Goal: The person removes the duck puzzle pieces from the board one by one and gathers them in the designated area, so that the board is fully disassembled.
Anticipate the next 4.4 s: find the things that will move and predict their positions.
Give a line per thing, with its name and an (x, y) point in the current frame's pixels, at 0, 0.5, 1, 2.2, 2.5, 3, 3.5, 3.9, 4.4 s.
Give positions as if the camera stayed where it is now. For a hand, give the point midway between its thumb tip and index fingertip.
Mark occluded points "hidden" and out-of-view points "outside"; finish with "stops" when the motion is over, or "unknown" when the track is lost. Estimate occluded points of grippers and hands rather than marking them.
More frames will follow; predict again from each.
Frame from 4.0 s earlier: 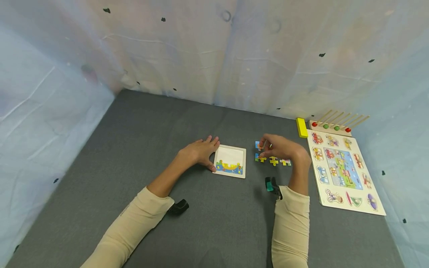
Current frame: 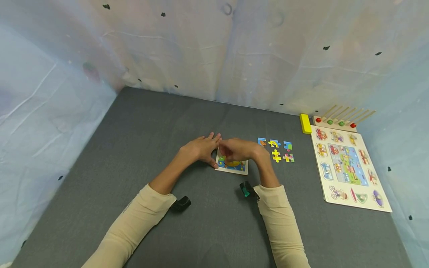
blue and green puzzle piece: (222, 162) (243, 155) (263, 167) hidden hidden (263, 169) stops
yellow puzzle piece with blue edge: (232, 165) (232, 165) (232, 165) (231, 164) (231, 164) (235, 161) (276, 168) stops
right hand: (221, 160) (242, 153) (264, 162) (233, 166) (232, 166) (238, 160) (279, 166) (281, 169) (268, 163)

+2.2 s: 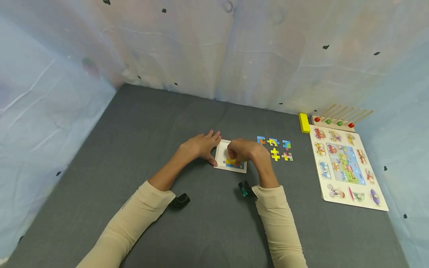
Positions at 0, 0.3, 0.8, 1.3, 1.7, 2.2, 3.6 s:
yellow puzzle piece with blue edge: (231, 162) (230, 162) (234, 159) (275, 166) stops
right hand: (232, 164) (231, 164) (237, 158) (278, 164) (279, 167) (267, 161) (246, 158)

